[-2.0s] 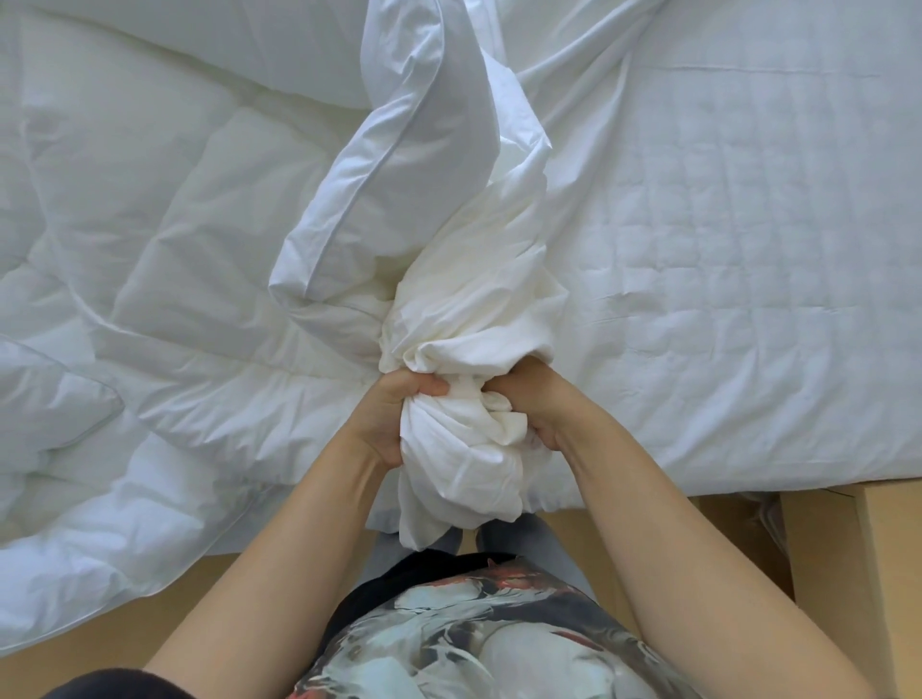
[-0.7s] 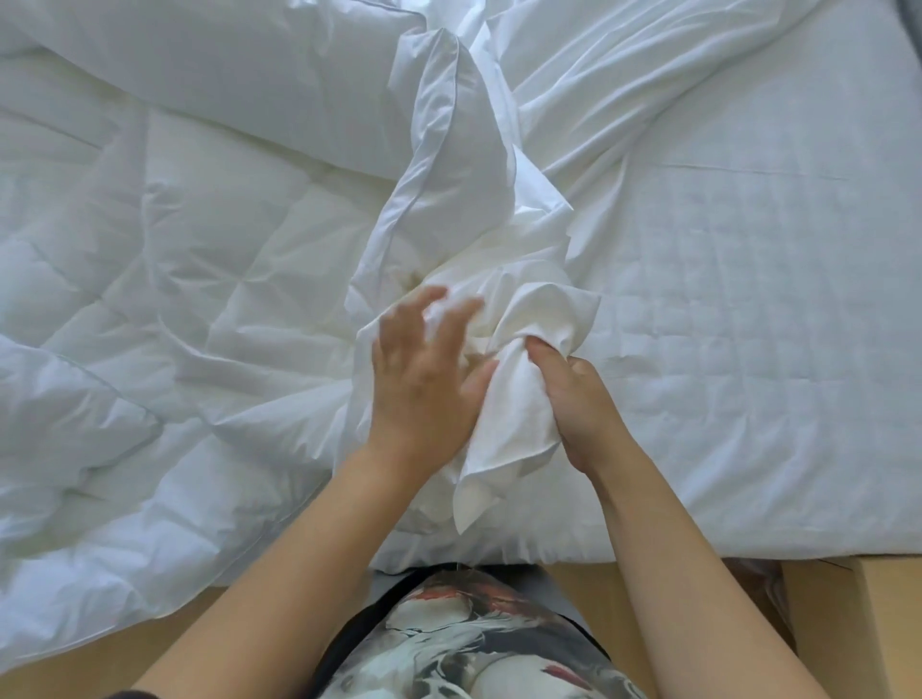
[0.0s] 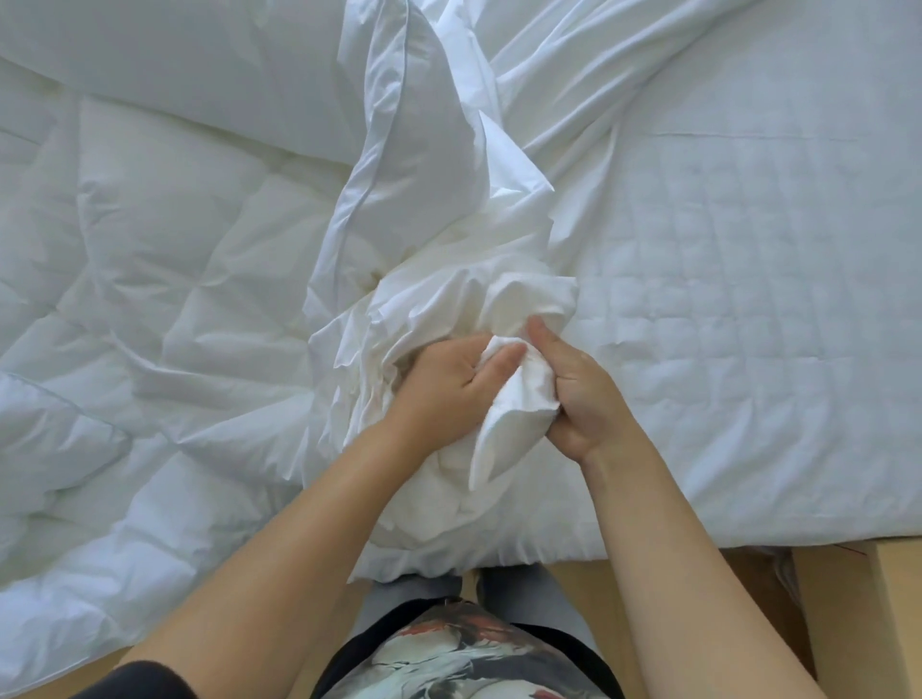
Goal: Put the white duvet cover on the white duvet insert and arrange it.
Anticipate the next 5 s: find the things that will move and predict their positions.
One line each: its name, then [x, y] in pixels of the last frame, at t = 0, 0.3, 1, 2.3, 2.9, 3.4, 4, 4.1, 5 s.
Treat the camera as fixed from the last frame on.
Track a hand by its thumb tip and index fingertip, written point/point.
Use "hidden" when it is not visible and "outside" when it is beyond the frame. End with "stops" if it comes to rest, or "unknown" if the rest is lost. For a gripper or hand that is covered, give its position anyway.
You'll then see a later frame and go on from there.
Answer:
white duvet cover: [483, 288] [482, 287] [489, 294] outside outside outside outside outside [888, 291]
white quilted duvet insert: [173, 303] [176, 295] [188, 297] outside [838, 279] outside [892, 287] [819, 291] [582, 301]
left hand: [526, 340]/[497, 390] [491, 310]/[475, 357] [487, 348]/[494, 346] outside/[880, 238] [835, 330]/[766, 288] outside outside outside/[872, 410] [848, 388]/[813, 349]
right hand: [521, 316]/[486, 351] [523, 262]/[525, 308] [498, 403]/[497, 379] outside outside outside outside outside [897, 381]/[887, 374]

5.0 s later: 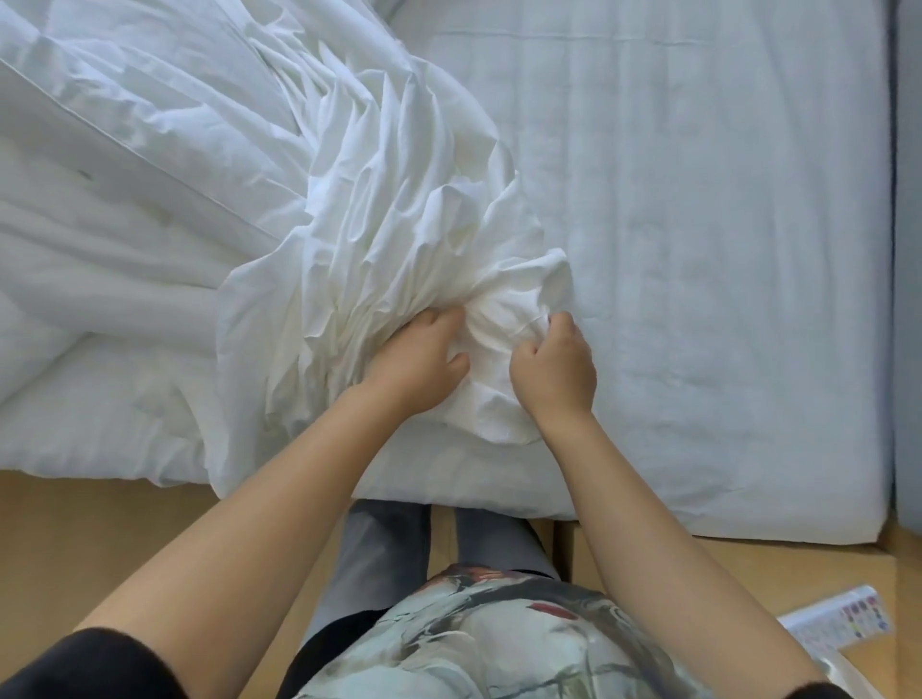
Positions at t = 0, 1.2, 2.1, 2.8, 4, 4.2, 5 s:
white duvet cover: [389, 216] [494, 242] [387, 10] stops
white quilted duvet insert: [122, 209] outside [104, 55] stops
left hand: [467, 344]/[462, 298] [387, 69]/[387, 76] [68, 162]/[83, 146] outside outside outside outside
right hand: [536, 344]/[540, 335] [422, 150]/[433, 124] [129, 153]/[134, 91] outside outside outside outside

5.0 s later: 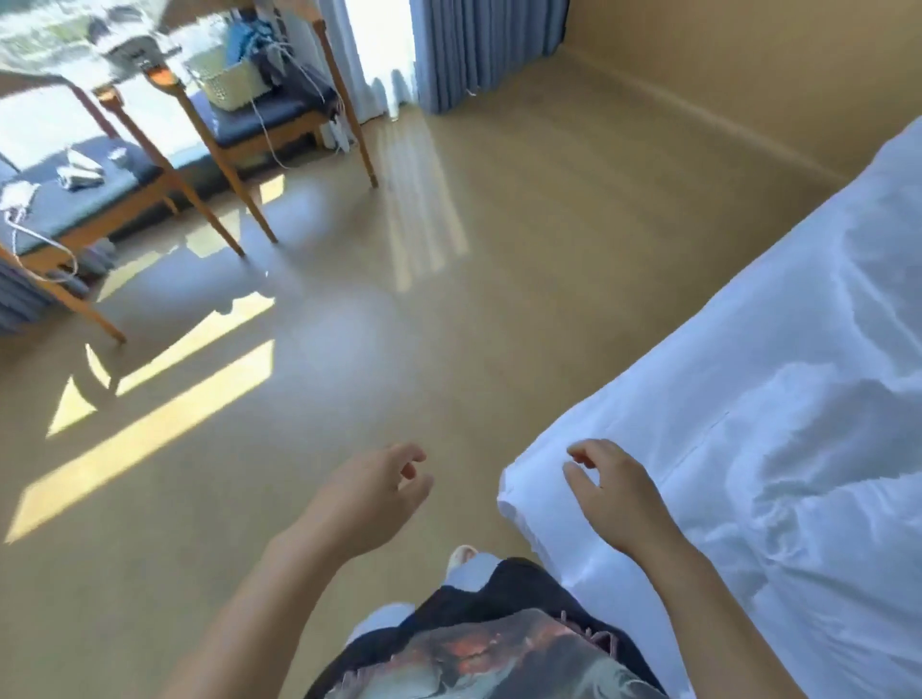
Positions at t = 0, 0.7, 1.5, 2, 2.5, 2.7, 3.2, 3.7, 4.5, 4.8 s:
white quilted duvet insert: [821, 519] [821, 519] [821, 519] [821, 519] outside outside outside outside outside outside
left hand: [431, 464]/[425, 443] [700, 153]/[708, 162] outside outside outside outside outside outside outside outside
right hand: [568, 457]/[561, 447] [705, 195]/[712, 203] outside outside outside outside outside outside outside outside

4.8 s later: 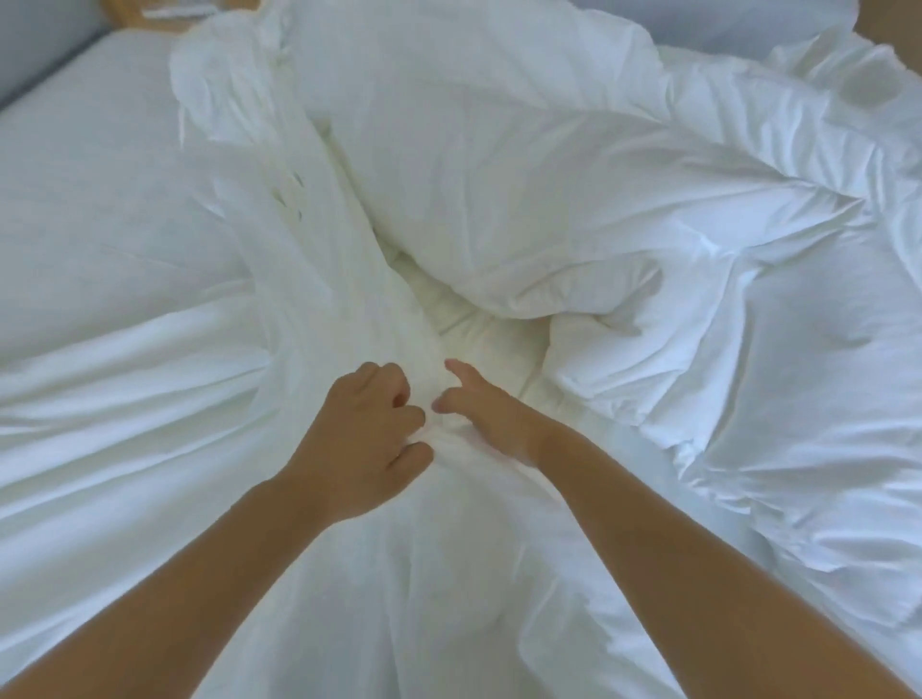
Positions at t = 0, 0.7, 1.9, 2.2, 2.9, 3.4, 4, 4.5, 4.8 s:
white duvet cover: [288, 404] [159, 501] [100, 575] [88, 589] [60, 689] [197, 625] outside outside outside
left hand: [418, 432]/[388, 449] [392, 411]/[392, 449] [392, 435]/[390, 476] [395, 441]/[416, 459] [442, 504]/[471, 536] [440, 486]/[441, 456] [474, 518]/[448, 568] [437, 488]/[443, 523] [436, 434]/[440, 484]
right hand: [418, 407]/[433, 369] [319, 571]/[414, 415] [337, 546]/[326, 535] [411, 449]/[372, 481] [403, 580]/[378, 559] [429, 548]/[405, 531] [438, 696]/[407, 592] [464, 568]/[429, 530] [456, 560]/[425, 511]

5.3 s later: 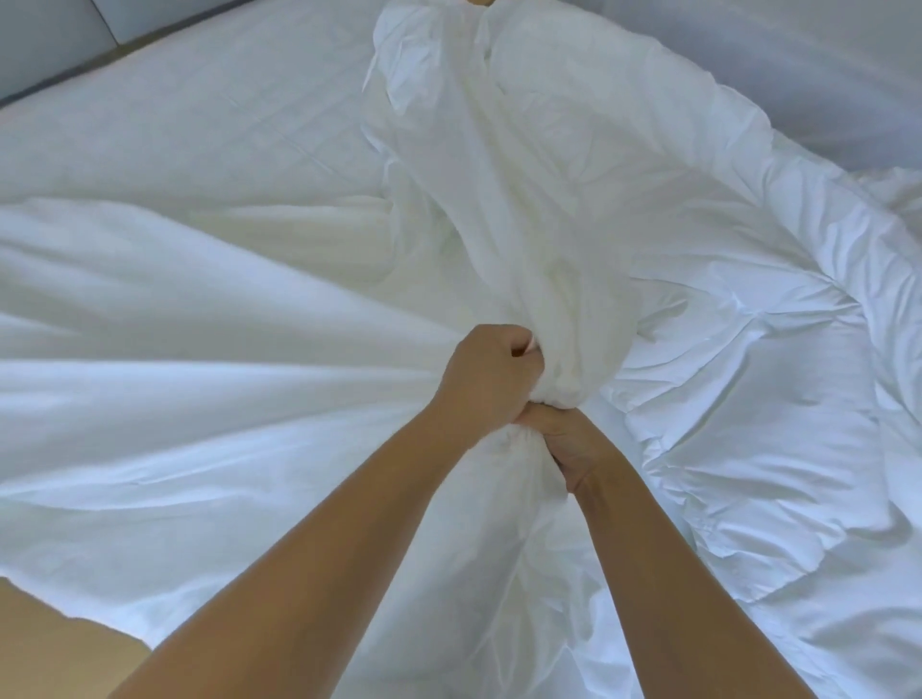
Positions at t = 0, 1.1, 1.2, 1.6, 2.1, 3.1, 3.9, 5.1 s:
white duvet cover: [403, 368] [401, 316] [404, 349] [406, 364] [397, 357] [403, 370] [402, 375] [391, 358]
left hand: [527, 355]/[509, 372] [489, 353]/[453, 332] [505, 380]/[475, 415] [512, 359]/[545, 348] [515, 387]/[515, 399] [514, 326]/[495, 351] [531, 374]/[542, 390] [478, 392]/[440, 432]
right hand: [489, 414]/[479, 390] [528, 382]/[510, 365] [539, 381]/[509, 372] [489, 413]/[488, 398] [526, 411]/[492, 391] [503, 415]/[484, 401] [523, 418]/[502, 397] [543, 402]/[511, 373]

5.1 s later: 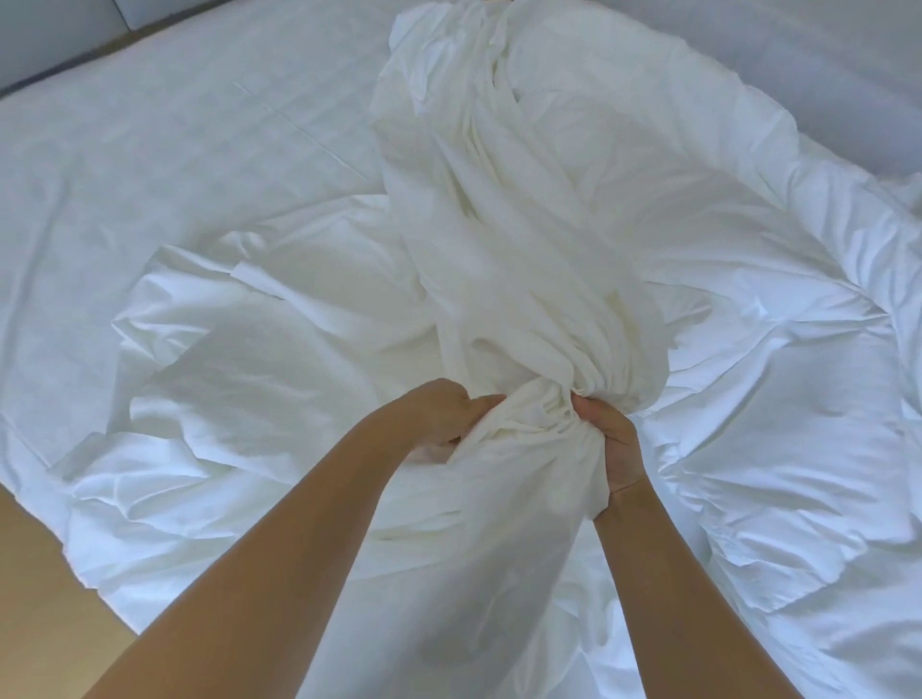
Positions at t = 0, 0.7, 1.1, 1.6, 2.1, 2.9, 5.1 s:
white duvet cover: [418, 360] [435, 401] [411, 374] [457, 417] [410, 351] [382, 422] [398, 453]
left hand: [501, 396]/[463, 435] [468, 290]/[472, 296] [533, 397]/[531, 414] [579, 226]/[571, 258] [522, 362]/[479, 370] [481, 408]/[498, 408] [483, 548]/[467, 600]
right hand: [580, 411]/[542, 379] [559, 449]/[514, 421] [558, 427]/[513, 395] [577, 414]/[520, 393] [547, 405]/[518, 396] [504, 450]/[470, 425] [533, 455]/[505, 447]

